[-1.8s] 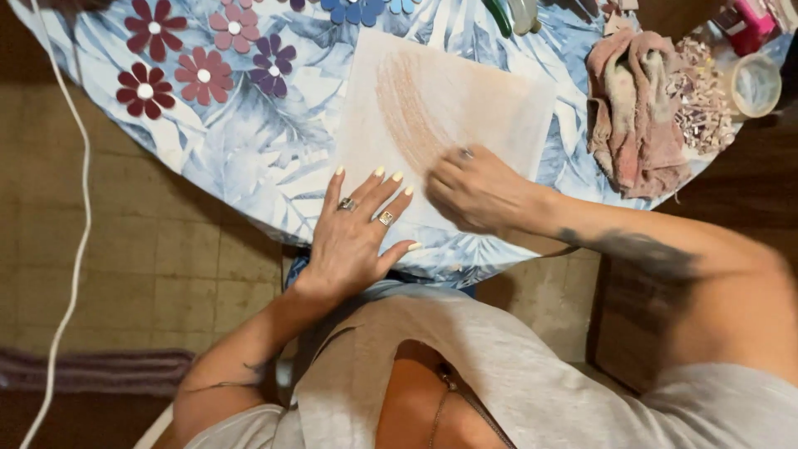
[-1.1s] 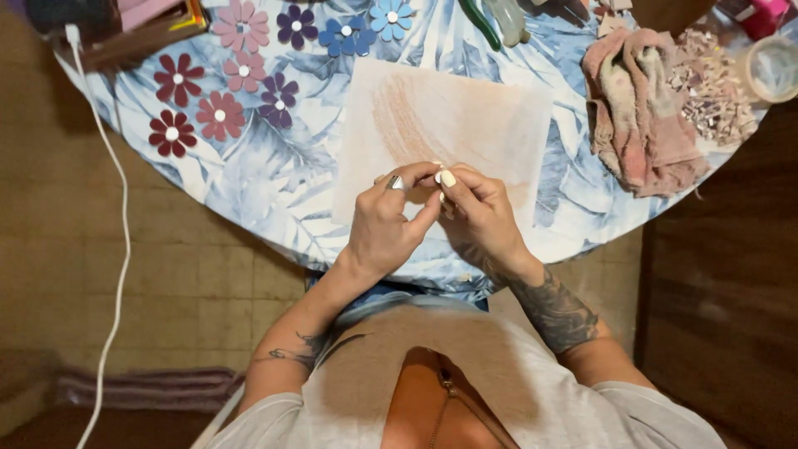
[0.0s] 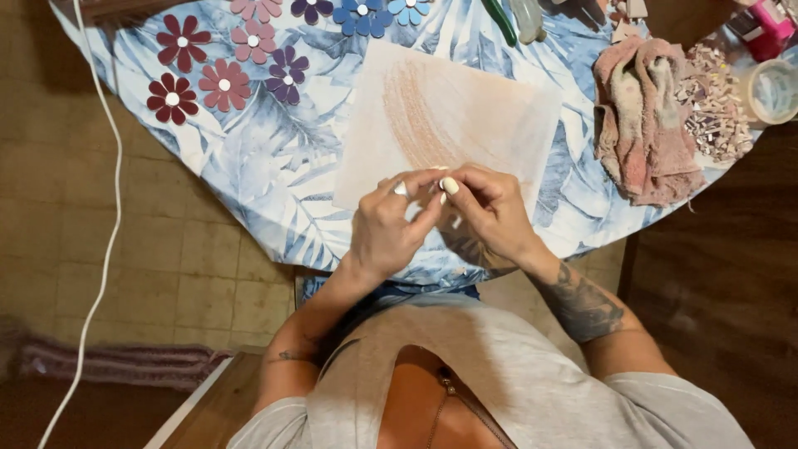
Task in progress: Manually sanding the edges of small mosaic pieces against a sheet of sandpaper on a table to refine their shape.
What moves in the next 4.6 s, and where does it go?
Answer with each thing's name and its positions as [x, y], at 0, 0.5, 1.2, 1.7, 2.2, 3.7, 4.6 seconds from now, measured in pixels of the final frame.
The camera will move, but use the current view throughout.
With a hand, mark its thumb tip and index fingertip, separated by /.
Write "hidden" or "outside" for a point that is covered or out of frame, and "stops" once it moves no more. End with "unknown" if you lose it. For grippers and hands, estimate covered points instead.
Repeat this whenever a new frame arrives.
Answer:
left hand: [441, 195]/[440, 173] [410, 247]/[406, 207] [434, 204]/[426, 166] [427, 188]/[433, 171] [411, 230]/[409, 200] [417, 199]/[422, 169] [425, 198]/[431, 180]
right hand: [442, 183]/[436, 193] [401, 164]/[411, 163] [437, 177]/[433, 193] [446, 170]/[439, 204] [410, 169]/[425, 175] [429, 180]/[429, 198] [433, 182]/[428, 199]

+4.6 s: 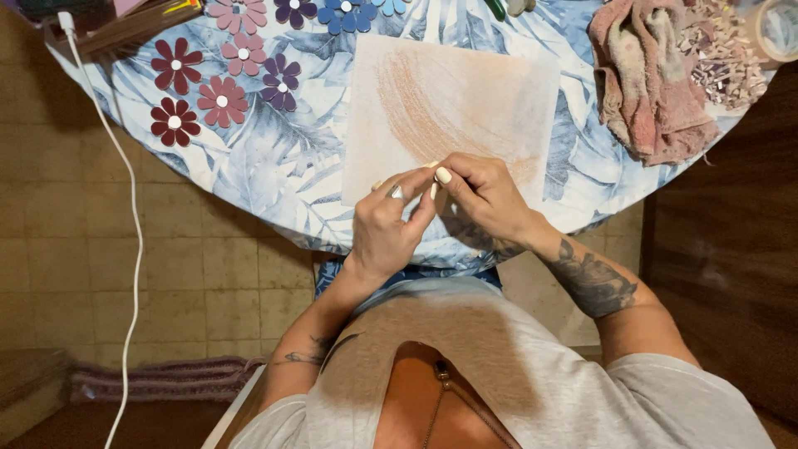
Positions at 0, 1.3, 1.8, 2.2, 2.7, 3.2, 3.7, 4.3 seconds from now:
left hand: [432, 188]/[435, 169] [430, 230]/[415, 192] [435, 191]/[431, 160] [435, 188]/[439, 164] [424, 228]/[415, 190] [433, 236]/[416, 191] [434, 192]/[435, 160] [437, 187]/[440, 166]
right hand: [438, 171]/[435, 188] [483, 199]/[487, 190] [438, 167]/[435, 188] [439, 167]/[436, 192] [379, 115]/[400, 123] [494, 212]/[497, 205] [444, 165]/[435, 181] [440, 168]/[435, 188]

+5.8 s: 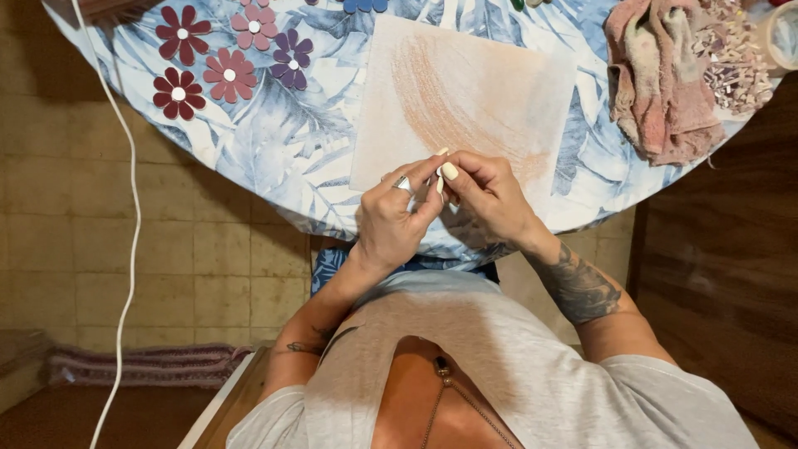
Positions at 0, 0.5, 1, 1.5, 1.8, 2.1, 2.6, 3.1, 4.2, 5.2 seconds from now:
small round white mosaic piece: [440, 171] hidden hidden hidden hidden hidden [471, 153] hidden hidden [466, 164]
left hand: [437, 184]/[442, 157] [432, 210]/[428, 178] [436, 236]/[423, 184] [440, 240]/[424, 183] [442, 243]/[424, 183] [441, 245]/[423, 184] [448, 246]/[428, 185] [452, 244]/[431, 184] [453, 250]/[429, 186] [448, 185]/[447, 145]
right hand: [445, 165]/[436, 186] [467, 177]/[478, 181] [387, 61]/[400, 74] [496, 205]/[502, 197] [383, 83]/[399, 86] [443, 181]/[453, 174] [477, 150]/[480, 169] [461, 167]/[464, 169] [465, 196]/[467, 187] [470, 163]/[461, 180]

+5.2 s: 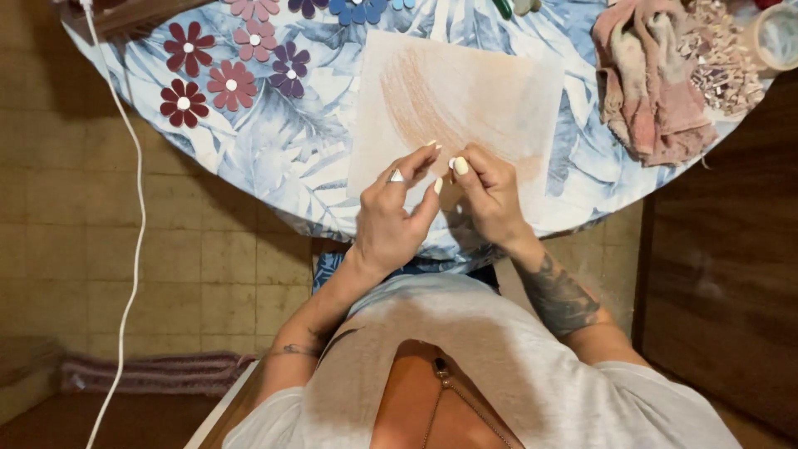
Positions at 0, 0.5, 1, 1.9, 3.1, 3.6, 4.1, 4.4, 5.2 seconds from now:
small round white mosaic piece: [453, 163] [448, 161] [448, 168] hidden [436, 153] [437, 153] [438, 154] [439, 154] [442, 159]
left hand: [436, 184]/[433, 145] [443, 177]/[447, 153] [446, 179]/[448, 160] [428, 244]/[421, 199] [432, 170]/[433, 144] [422, 211]/[416, 183] [428, 201]/[422, 164] [435, 171]/[437, 143] [438, 168]/[441, 148]
right hand: [456, 162]/[449, 180] [453, 158]/[439, 174] [456, 167]/[439, 182] [369, 89]/[388, 97] [440, 145]/[432, 160] [427, 164]/[436, 163] [485, 160]/[494, 156] [444, 149]/[429, 159] [445, 153]/[432, 163]

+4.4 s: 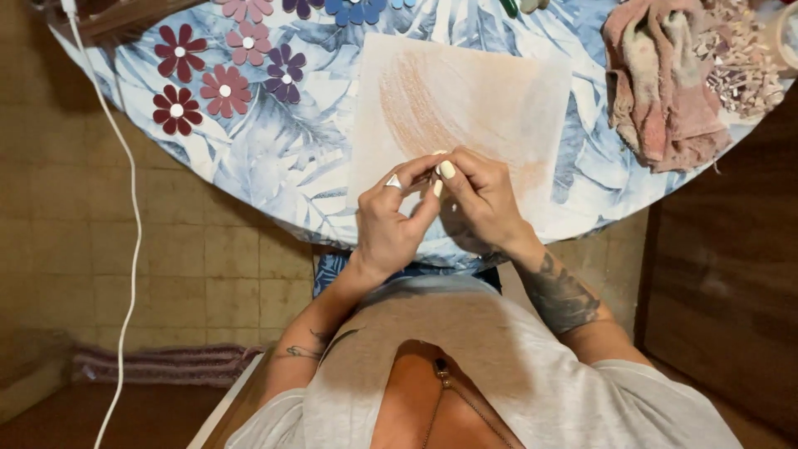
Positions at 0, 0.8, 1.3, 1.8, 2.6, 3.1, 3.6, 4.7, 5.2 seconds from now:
small round white mosaic piece: [438, 170] [441, 174] hidden hidden [435, 179] hidden hidden hidden [464, 146]
left hand: [434, 187]/[436, 158] [436, 184]/[440, 163] [429, 233]/[423, 192] [434, 242]/[424, 194] [435, 187]/[435, 169] [440, 206]/[439, 174] [437, 242]/[437, 196] [440, 250]/[434, 196] [443, 253]/[434, 195]
right hand: [443, 165]/[428, 174] [444, 169]/[431, 178] [423, 171]/[427, 167] [464, 198]/[467, 193] [435, 178]/[438, 208] [457, 189]/[456, 191] [408, 102]/[418, 105] [471, 179]/[475, 176] [469, 145]/[473, 167]

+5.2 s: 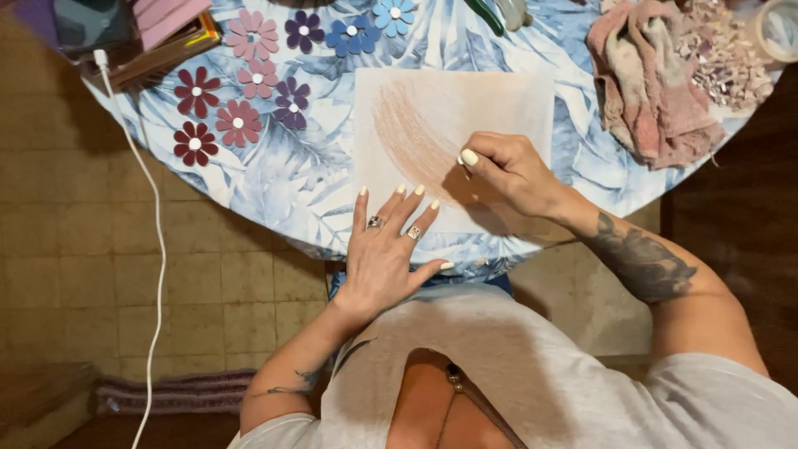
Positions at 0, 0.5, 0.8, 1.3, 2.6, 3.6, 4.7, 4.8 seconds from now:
left hand: [449, 263]/[436, 207] [449, 261]/[436, 207] [446, 264]/[433, 208] [448, 267]/[433, 210] [454, 214]/[455, 185] [451, 267]/[441, 210] stops
right hand: [465, 158]/[470, 178] [460, 172]/[468, 187] [446, 196]/[456, 191] [491, 212]/[500, 202] [475, 188]/[484, 195] [547, 175]/[561, 174] [413, 77]/[425, 80] [413, 85]/[423, 85]

